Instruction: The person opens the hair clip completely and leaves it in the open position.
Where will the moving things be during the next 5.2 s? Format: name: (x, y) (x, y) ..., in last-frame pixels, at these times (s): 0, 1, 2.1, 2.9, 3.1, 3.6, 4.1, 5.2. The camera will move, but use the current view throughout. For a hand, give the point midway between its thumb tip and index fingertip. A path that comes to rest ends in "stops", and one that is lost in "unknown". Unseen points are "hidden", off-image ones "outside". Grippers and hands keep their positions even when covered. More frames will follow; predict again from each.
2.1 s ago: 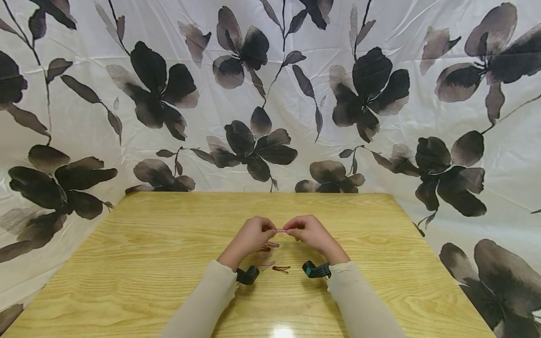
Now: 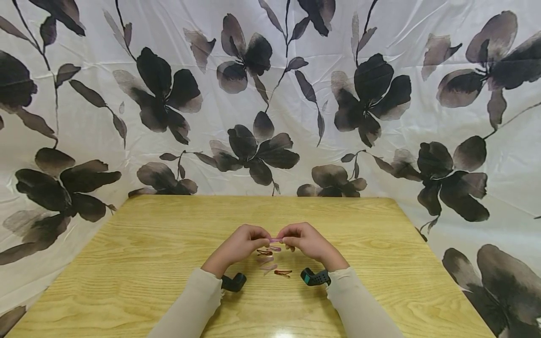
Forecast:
pink hair clip: (276, 240) (276, 243) (276, 244) (274, 239) (273, 241) (276, 245) (279, 247) (283, 253)
left hand: (263, 241) (264, 243) (266, 244) (263, 238) (262, 240) (264, 243) (268, 246) (271, 251)
right hand: (272, 238) (272, 241) (273, 240) (270, 237) (270, 238) (273, 241) (278, 244) (280, 251)

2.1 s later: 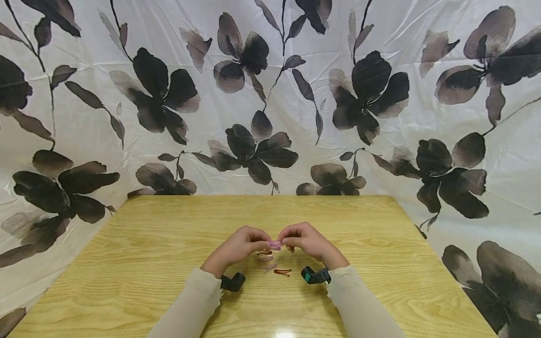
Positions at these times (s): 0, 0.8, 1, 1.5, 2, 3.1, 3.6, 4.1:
pink hair clip: (275, 243) (273, 239) (272, 240) (275, 244) (278, 247) (282, 253) stops
left hand: (265, 243) (262, 238) (261, 240) (263, 242) (267, 245) (270, 251) stops
right hand: (272, 240) (269, 236) (269, 238) (272, 240) (277, 244) (280, 250) stops

